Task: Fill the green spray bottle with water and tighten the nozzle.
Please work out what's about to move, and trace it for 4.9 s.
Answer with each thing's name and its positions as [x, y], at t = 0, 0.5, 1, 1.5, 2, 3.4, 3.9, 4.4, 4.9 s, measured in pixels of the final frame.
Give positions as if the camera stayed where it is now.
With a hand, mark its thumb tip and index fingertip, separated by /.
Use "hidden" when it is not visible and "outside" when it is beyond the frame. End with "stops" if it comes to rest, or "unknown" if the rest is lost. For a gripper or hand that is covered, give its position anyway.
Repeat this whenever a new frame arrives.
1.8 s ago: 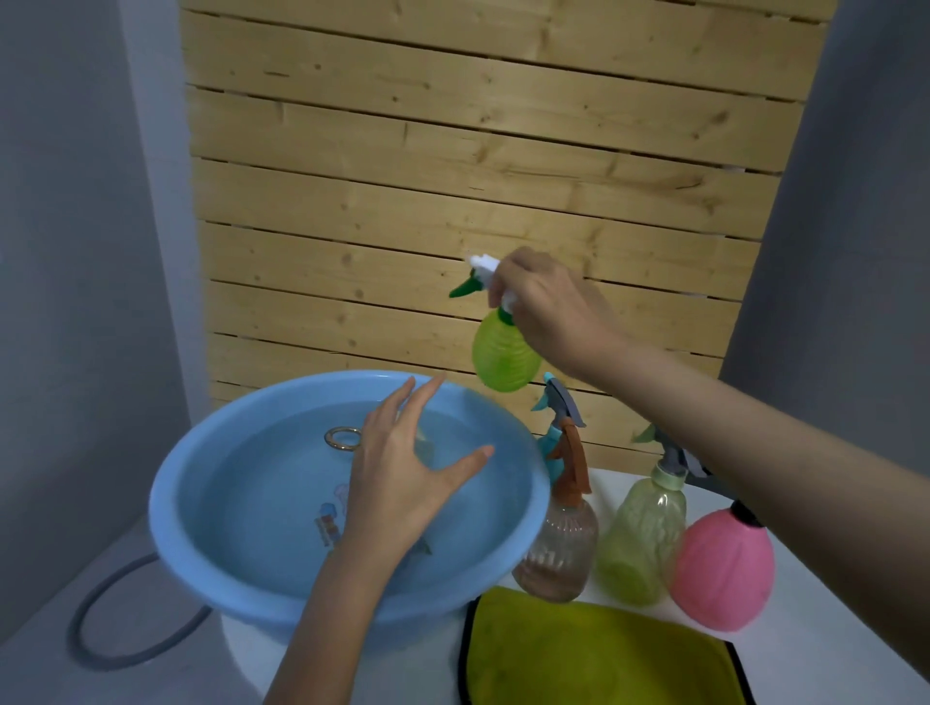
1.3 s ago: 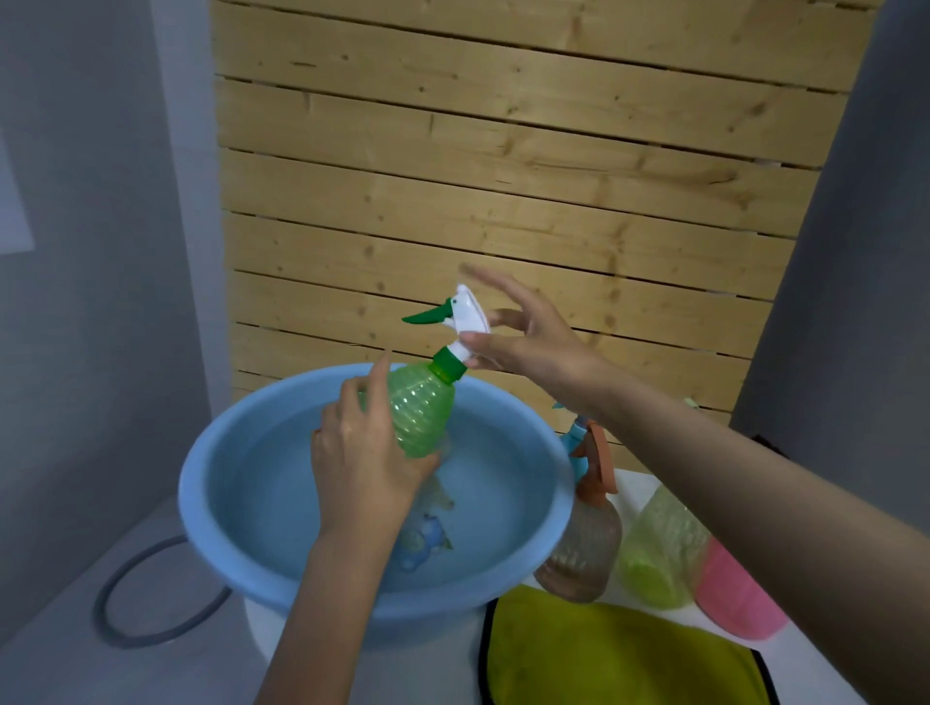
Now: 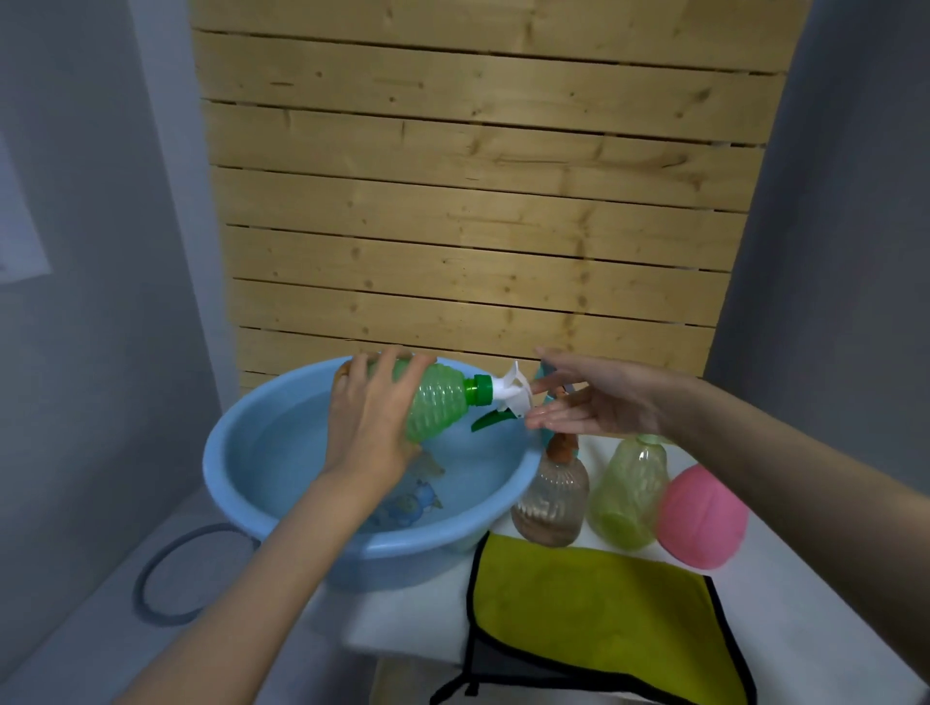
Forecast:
green ribbed spray bottle: [423, 400] [453, 418] [469, 448] [425, 436] [387, 431] [467, 439] [443, 429] [381, 419] [334, 404]
white and green spray nozzle with tube: [507, 392] [544, 419] [582, 440] [586, 445] [667, 517] [659, 605] [656, 611] [656, 611] hidden
left hand: [413, 461]/[424, 367] [445, 471]/[469, 371] [454, 505]/[483, 407] [422, 492]/[432, 400] [399, 483]/[389, 394] [476, 498]/[479, 396] [460, 481]/[441, 388] [406, 451]/[365, 390] [369, 423]/[320, 393]
right hand: [530, 355]/[526, 392] [549, 411]/[553, 412] [589, 455]/[587, 427] [589, 429]/[583, 415] [682, 509]/[651, 481] [674, 576]/[670, 573] [587, 442]/[584, 419] [476, 406]/[477, 397] [377, 433]/[372, 402]

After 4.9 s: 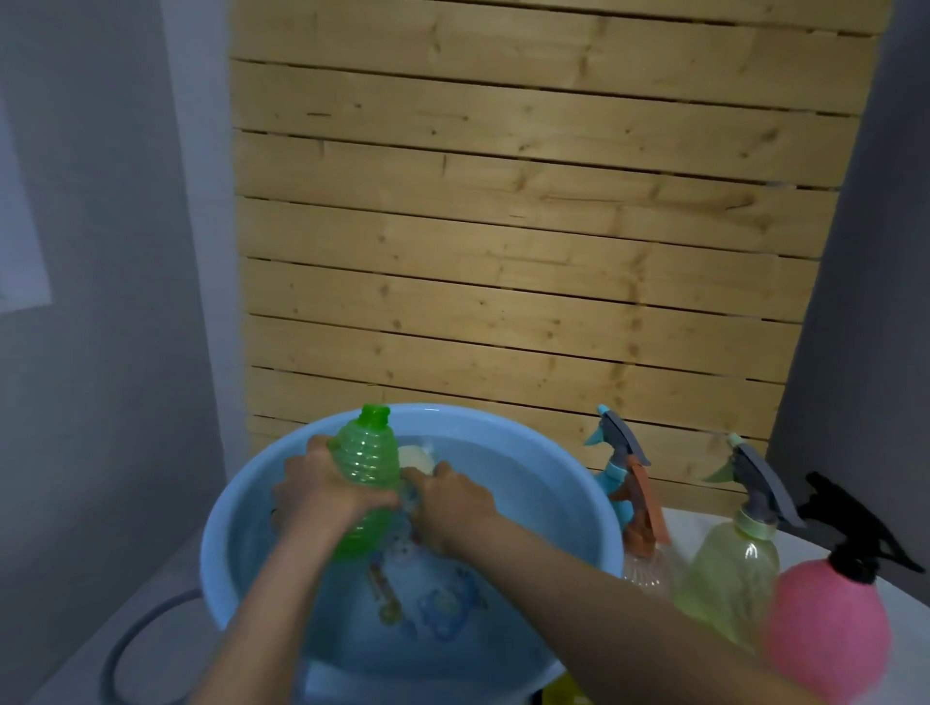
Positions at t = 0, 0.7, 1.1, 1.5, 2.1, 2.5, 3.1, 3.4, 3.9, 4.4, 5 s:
green ribbed spray bottle: [365, 472] [358, 477] [360, 489] [353, 481] [343, 484] [351, 496] [354, 516] stops
beige mug with metallic ring handle: [414, 464] [407, 467] [407, 475] [399, 488] [409, 487] [398, 467] [403, 437] [402, 438] [404, 439] stops
left hand: [410, 501]/[346, 455] [394, 503]/[332, 462] [389, 527]/[340, 467] [387, 511]/[335, 463] [381, 507]/[318, 444] [386, 523]/[339, 463] [389, 539]/[342, 477] [392, 542]/[342, 476] [389, 548]/[346, 479] stops
right hand: [410, 504]/[402, 464] [376, 526]/[367, 483] [440, 484]/[426, 466] [427, 507]/[413, 502] [427, 450]/[448, 467] [437, 439]/[457, 448] [443, 415]/[464, 422] [441, 408]/[475, 422] stops

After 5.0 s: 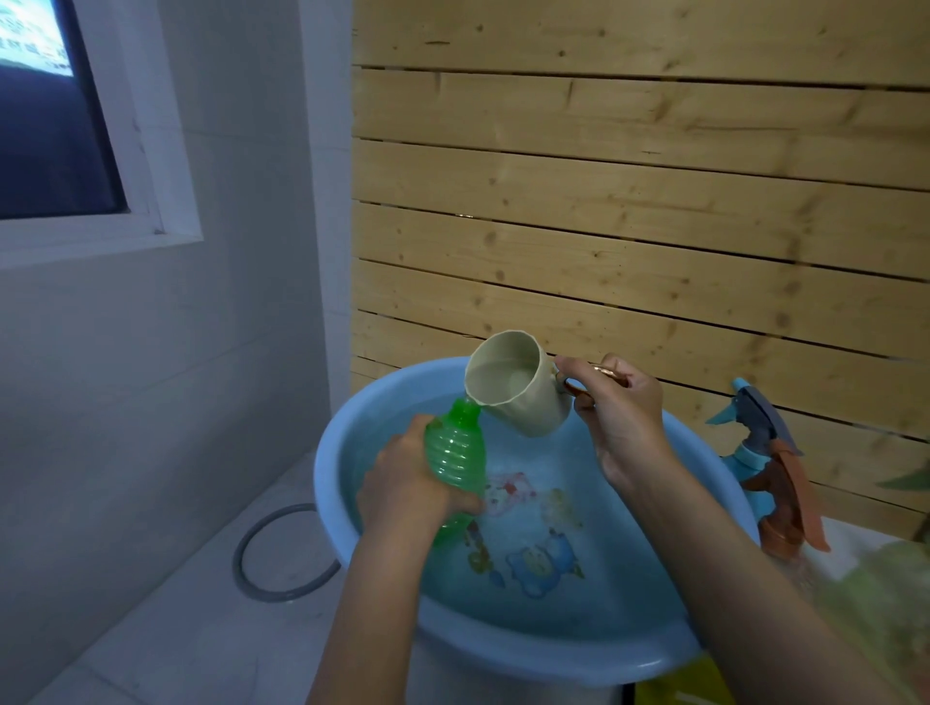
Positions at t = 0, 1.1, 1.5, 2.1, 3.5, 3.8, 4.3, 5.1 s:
green ribbed spray bottle: [455, 464] [456, 469] [457, 469] [457, 472] [457, 475] [458, 476] [457, 476] [469, 445]
beige mug with metallic ring handle: [517, 382] [526, 377] [525, 375] [527, 371] [521, 373] [520, 372] [504, 363] [538, 427]
left hand: [488, 500]/[448, 424] [483, 512]/[450, 432] [485, 513]/[451, 431] [481, 517]/[452, 435] [480, 521]/[450, 436] [481, 525]/[451, 438] [479, 523]/[449, 436] [516, 484]/[454, 410]
right hand: [555, 357]/[598, 383] [562, 355]/[608, 383] [561, 355]/[605, 384] [559, 353]/[601, 382] [544, 363]/[593, 392] [535, 368]/[579, 397] [518, 375]/[563, 402] [551, 426]/[570, 438]

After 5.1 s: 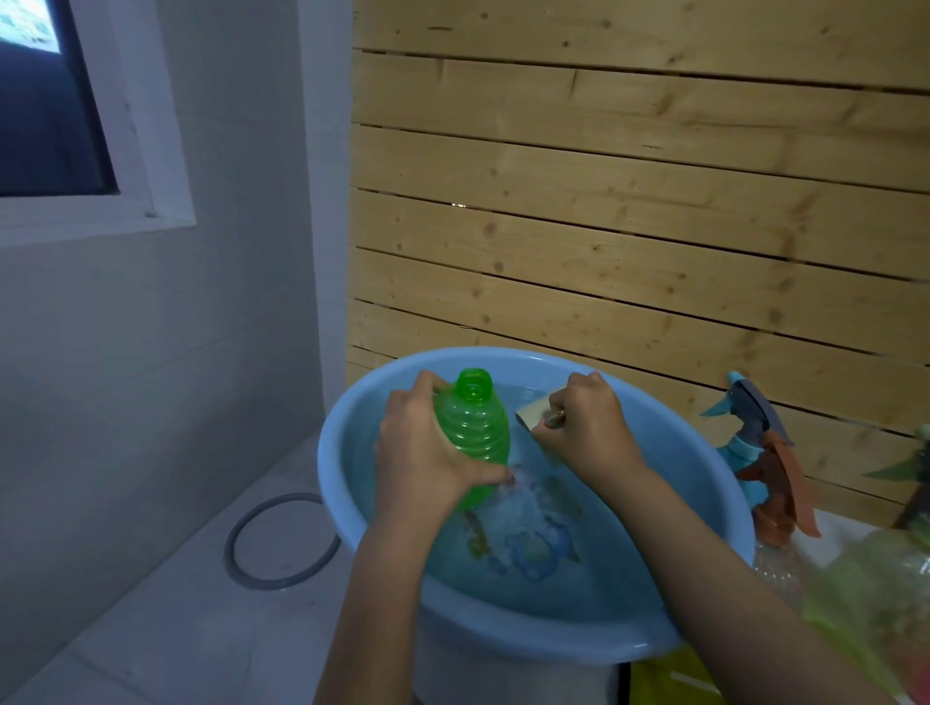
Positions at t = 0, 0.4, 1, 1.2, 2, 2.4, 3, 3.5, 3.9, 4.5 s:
green ribbed spray bottle: [472, 433] [463, 411] [453, 424] [458, 437] [459, 456] stops
beige mug with metallic ring handle: [539, 417] [543, 456] [523, 419] [522, 404] [511, 368] stops
left hand: [519, 472]/[458, 399] [518, 436]/[451, 378] [494, 449]/[441, 397] [499, 468]/[446, 413] [491, 492]/[444, 434] [493, 495]/[448, 437] [494, 500]/[448, 440] stops
right hand: [551, 416]/[571, 428] [547, 429]/[574, 432] [557, 384]/[578, 398] [561, 375]/[580, 389] [565, 347]/[612, 375] stops

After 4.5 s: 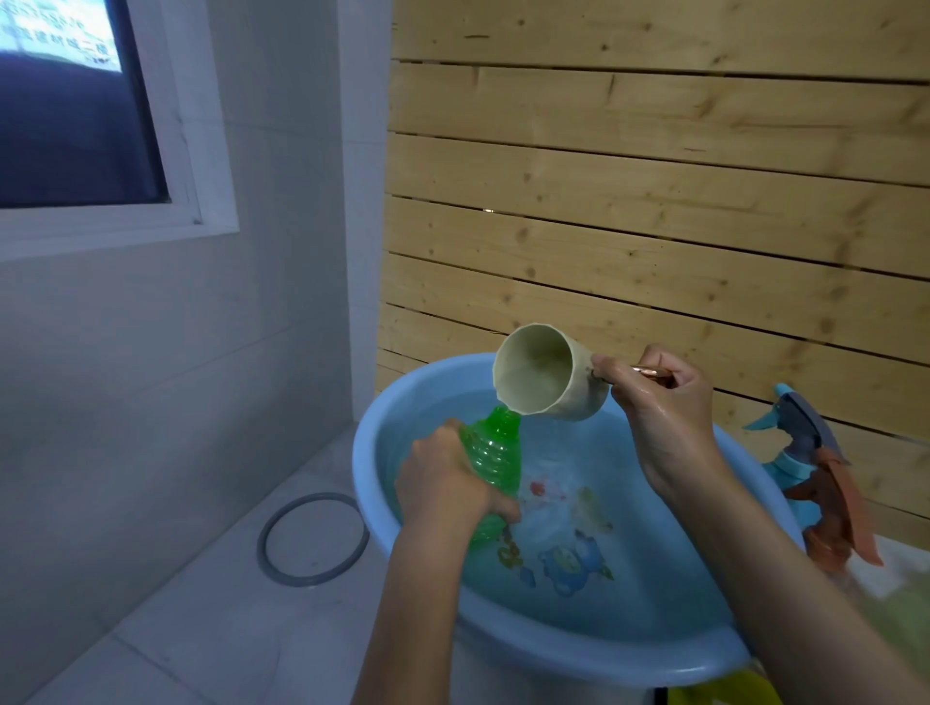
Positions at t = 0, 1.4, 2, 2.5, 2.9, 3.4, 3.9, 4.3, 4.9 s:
green ribbed spray bottle: [493, 467] [490, 467] [491, 468] [493, 470] [490, 467] [490, 468] [491, 468] [490, 462] [490, 438]
beige mug with metallic ring handle: [548, 372] [553, 360] [554, 361] [550, 361] [556, 352] [547, 364] [548, 355] [578, 399] [555, 467]
left hand: [525, 515]/[479, 449] [523, 512]/[479, 450] [523, 513]/[480, 447] [527, 517]/[481, 453] [525, 514]/[480, 444] [524, 512]/[480, 447] [524, 513]/[480, 450] [525, 501]/[480, 437] [533, 466]/[481, 399]
right hand: [596, 357]/[653, 391] [601, 351]/[654, 387] [590, 356]/[640, 398] [582, 363]/[634, 402] [608, 347]/[659, 389] [579, 364]/[636, 407] [578, 369]/[623, 410] [601, 370]/[641, 406] [559, 451]/[597, 455]

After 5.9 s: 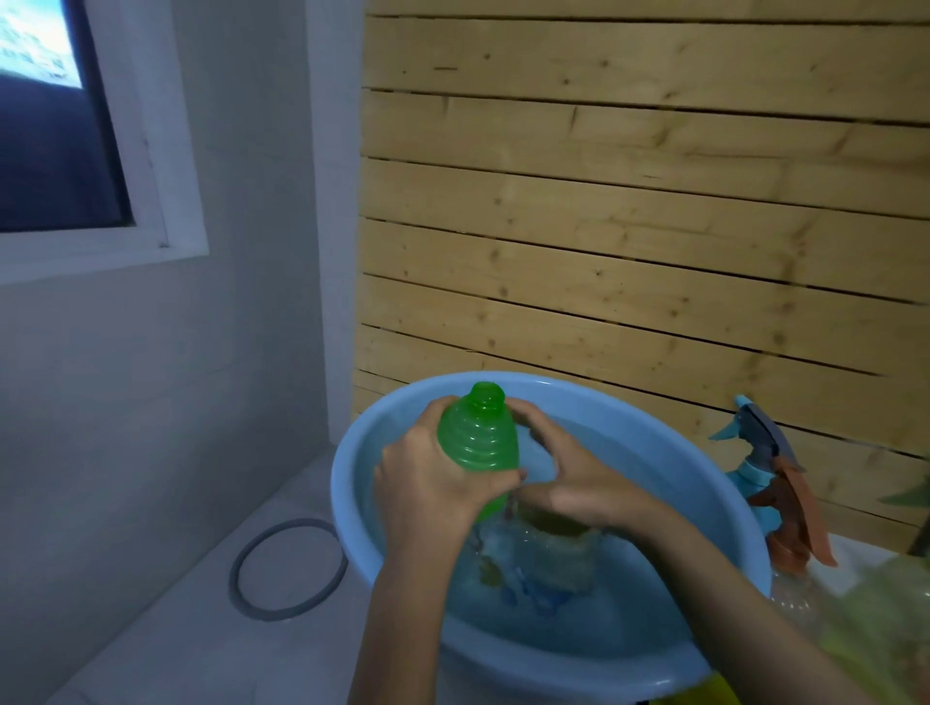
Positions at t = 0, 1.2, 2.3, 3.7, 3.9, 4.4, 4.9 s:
green ribbed spray bottle: [480, 442] [490, 426] [619, 440] [718, 493] [717, 495] [706, 493] [695, 492]
left hand: [526, 460]/[470, 399] [541, 461]/[487, 408] [689, 486]/[611, 418] [794, 542]/[711, 446] [791, 544]/[711, 447] [782, 541]/[701, 452] [769, 536]/[691, 447]
right hand: [506, 495]/[484, 406] [485, 517]/[478, 427] [649, 518]/[636, 494] outside outside outside outside

